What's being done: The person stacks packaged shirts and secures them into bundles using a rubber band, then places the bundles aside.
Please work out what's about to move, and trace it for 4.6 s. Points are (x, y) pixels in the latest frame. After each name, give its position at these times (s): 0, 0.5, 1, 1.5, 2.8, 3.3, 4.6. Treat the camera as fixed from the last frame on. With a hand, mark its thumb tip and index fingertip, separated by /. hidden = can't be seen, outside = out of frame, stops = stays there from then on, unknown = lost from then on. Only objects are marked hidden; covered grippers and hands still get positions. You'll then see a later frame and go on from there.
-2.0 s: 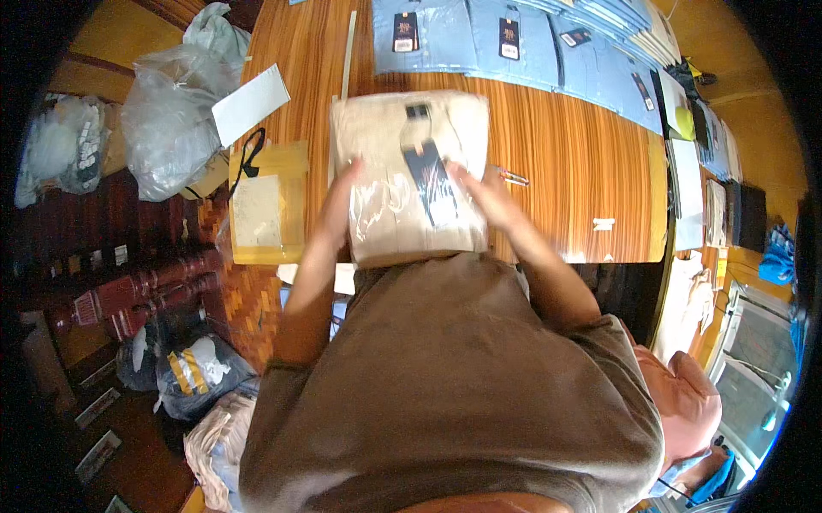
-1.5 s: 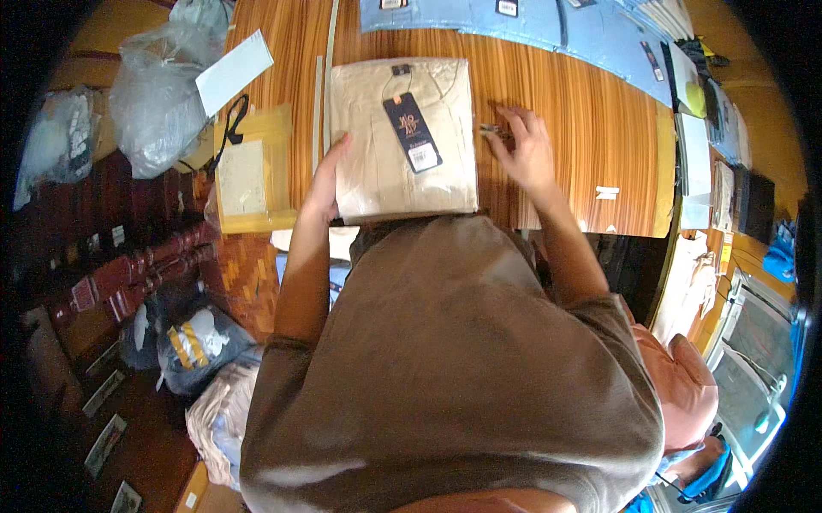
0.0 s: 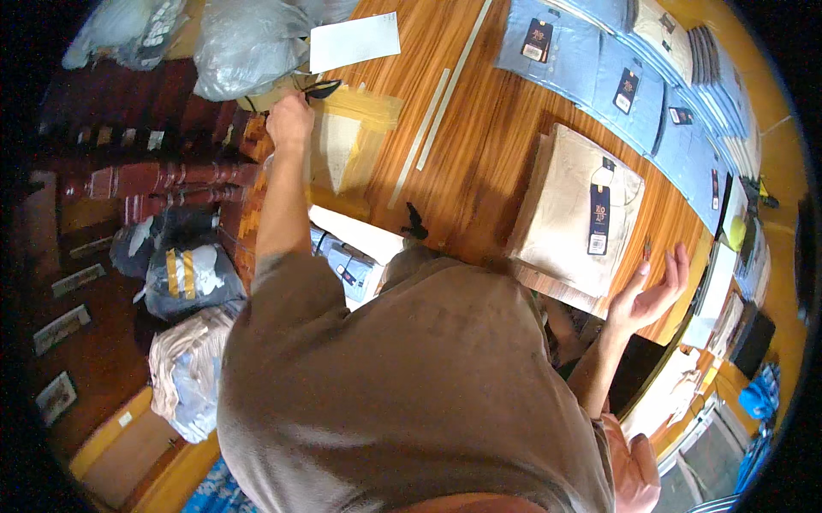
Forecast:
stack of packaged beige shirts: (578, 212) (578, 212) (568, 206) (539, 264) (554, 269) (577, 216) (590, 224)
black tying band: (316, 90) (472, 236) (566, 184) hidden (557, 220) hidden (622, 274)
left hand: (303, 97)/(297, 101) (448, 241)/(450, 222) (560, 186)/(547, 168) (519, 242)/(518, 215) (516, 263)/(527, 233) (572, 210)/(558, 191) (602, 301)/(610, 288)
right hand: (649, 262)/(670, 251) (510, 275)/(500, 280) (607, 216)/(597, 219) (568, 290)/(579, 275) (620, 283)/(611, 261) (614, 244)/(607, 236) (650, 253)/(654, 272)

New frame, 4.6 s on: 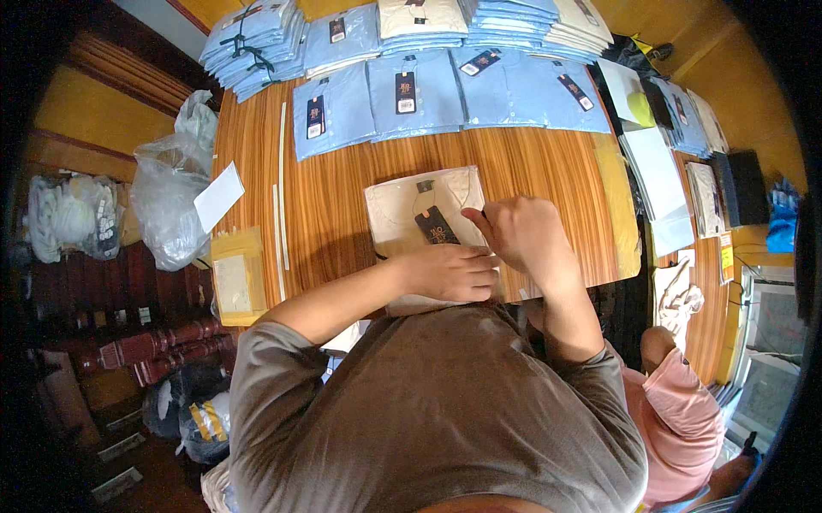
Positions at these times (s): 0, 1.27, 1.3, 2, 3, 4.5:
stack of packaged beige shirts: (426, 231) (436, 240) (436, 241) (458, 201) (429, 235) (426, 225)
black tying band: (489, 251) (470, 221) (469, 221) (496, 253) (430, 234) (433, 231)
left hand: (483, 289)/(488, 272) (450, 239)/(456, 226) (447, 238)/(455, 227) (498, 222)/(492, 216) (436, 224)/(434, 222) (424, 231)/(426, 227)
right hand: (471, 217)/(504, 228) (474, 205)/(476, 211) (471, 203)/(475, 209) (480, 285)/(506, 230) (424, 137)/(402, 144) (443, 232)/(449, 231)

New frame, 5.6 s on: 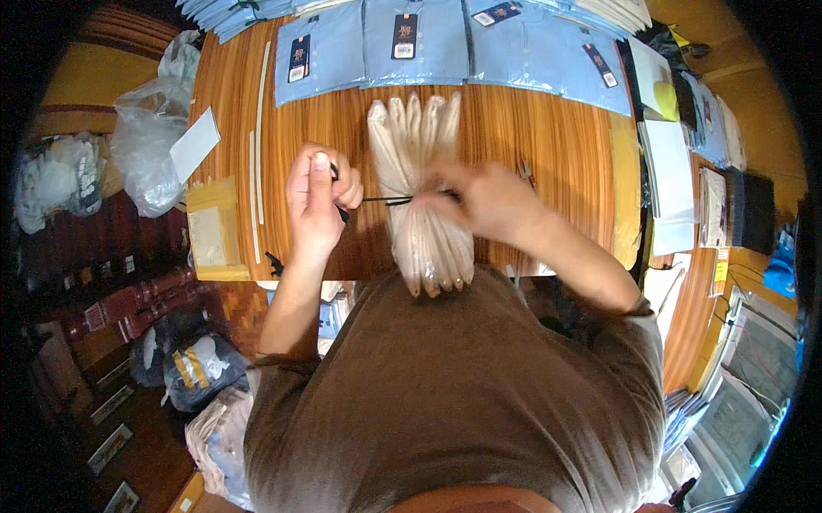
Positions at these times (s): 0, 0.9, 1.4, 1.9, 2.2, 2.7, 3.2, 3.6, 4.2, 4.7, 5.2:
stack of packaged beige shirts: (421, 192) (416, 199) (420, 198) (437, 207) (439, 205) (448, 200) (451, 187) (450, 186) (454, 190) (466, 177) (457, 184)
black tying band: (389, 200) (423, 172) (430, 191) (450, 205) (434, 198) (445, 196) (456, 189) (449, 189) (436, 188) (458, 178) (449, 178)
left hand: (318, 157)/(336, 163) (414, 185)/(419, 182) (408, 178)/(420, 177) (449, 204)/(451, 202) (444, 211)/(432, 203) (434, 203)/(425, 201) (435, 194)/(444, 183) (437, 192)/(439, 186) (440, 184)/(440, 185) (463, 161)/(455, 151) (443, 194)/(427, 193)
right hand: (424, 195)/(432, 181) (413, 179)/(406, 174) (457, 207)/(468, 195) (458, 193)/(460, 177) (456, 203)/(461, 189) (451, 206)/(460, 197) (466, 194)/(471, 181) (452, 193)/(447, 187) (451, 177)/(454, 168) (439, 246)/(429, 221) (517, 174)/(534, 169)

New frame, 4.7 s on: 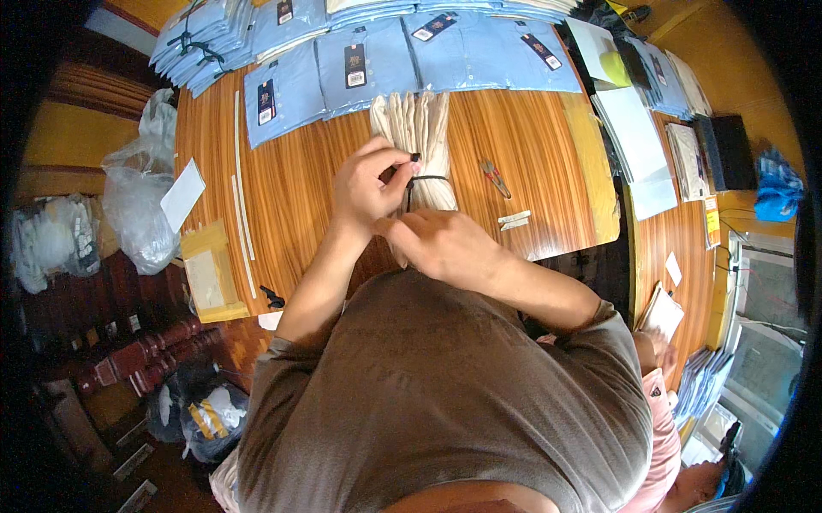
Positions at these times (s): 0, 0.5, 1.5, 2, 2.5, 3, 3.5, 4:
stack of packaged beige shirts: (415, 173) (409, 182) (403, 196) stops
black tying band: (414, 180) (406, 182) (418, 187) (417, 195) (416, 197) (415, 200) stops
small red-handled thread snips: (495, 177) (493, 175) (450, 209) (441, 217) (437, 216) (429, 219) stops
left hand: (416, 164)/(407, 156) (403, 197)/(389, 199) (431, 236)/(422, 240) (435, 240)/(428, 244) (432, 239)/(426, 237) (427, 236)/(427, 231) (423, 234)/(423, 229) (421, 235)/(421, 225)
right hand: (408, 245)/(393, 223) (481, 172)/(495, 164) (441, 192)/(458, 217) (422, 202)/(430, 221) (425, 198)/(425, 211) (420, 209)/(421, 220) (418, 208)/(416, 220) (414, 204)/(421, 220)

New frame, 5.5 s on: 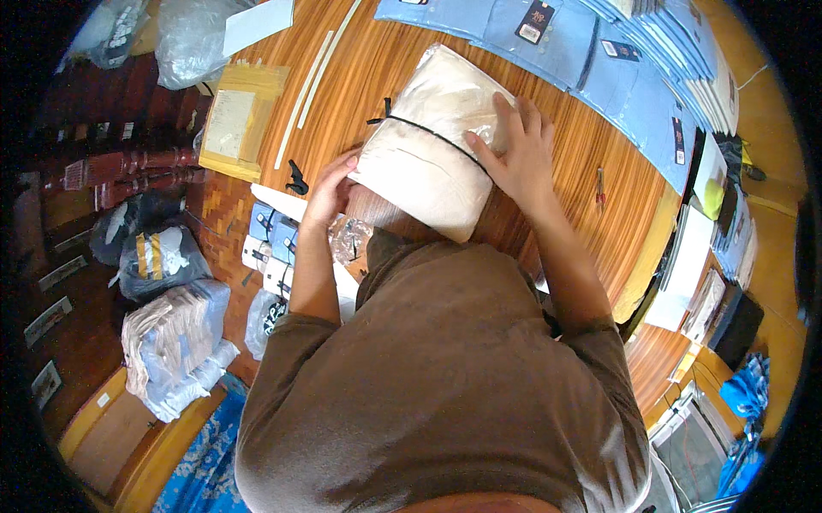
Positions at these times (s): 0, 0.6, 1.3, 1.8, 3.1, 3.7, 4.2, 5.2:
stack of packaged beige shirts: (432, 141) (445, 145) (443, 140) (440, 140) (451, 145) (461, 135) (463, 125) (461, 148)
black tying band: (430, 132) (445, 151) (443, 149) (440, 145) (451, 146) stops
left hand: (351, 155)/(368, 150) (419, 97)/(414, 92) (423, 93)/(424, 91) (416, 83)/(416, 82) (413, 153)/(389, 111) (449, 167)/(453, 124) (449, 170)/(452, 128) (431, 147)/(428, 100)
right hand: (472, 138)/(503, 99) (485, 151)/(514, 117) (481, 149)/(511, 117) (482, 149)/(512, 117) (483, 104)/(488, 72) (463, 154)/(480, 114) (463, 159)/(478, 119) (478, 131)/(514, 102)

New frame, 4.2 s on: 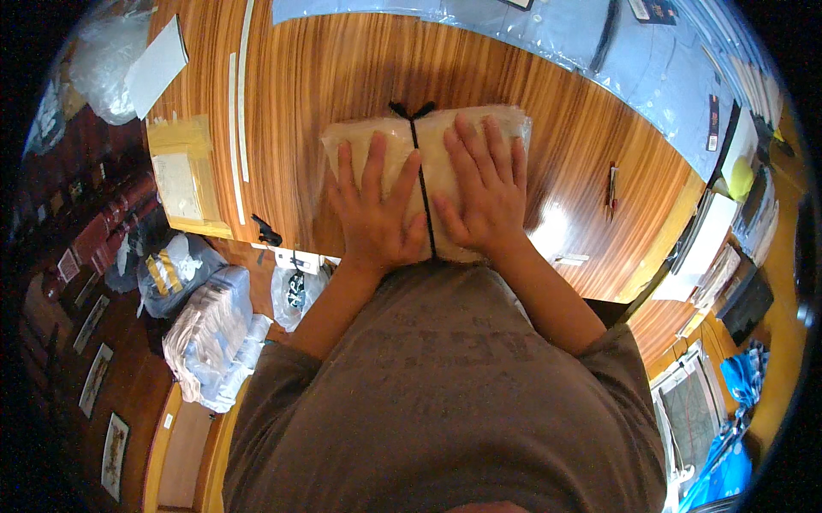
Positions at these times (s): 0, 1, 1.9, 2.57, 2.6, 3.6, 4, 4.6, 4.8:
stack of packaged beige shirts: (425, 183) (425, 186) (444, 220) (466, 231) (466, 224) (483, 211) (501, 188) (242, 330) (235, 340)
black tying band: (423, 183) (424, 182) (441, 215) (458, 225) (457, 220) (505, 222) (523, 189) (238, 329) (237, 341)
left hand: (423, 207)/(418, 154) (396, 185)/(376, 134) (369, 229)/(364, 178) (406, 202)/(398, 153) (409, 187)/(399, 146) (497, 222)/(472, 181) (455, 215)/(424, 191) (227, 347)/(228, 329) (235, 361)/(232, 345)
right hand: (438, 192)/(451, 132) (451, 159)/(500, 105) (491, 289)/(532, 251) (521, 268)/(545, 222) (524, 251)/(539, 208) (513, 186)/(537, 136) (579, 144)/(558, 119) (212, 312)/(220, 306) (194, 314)/(213, 310)

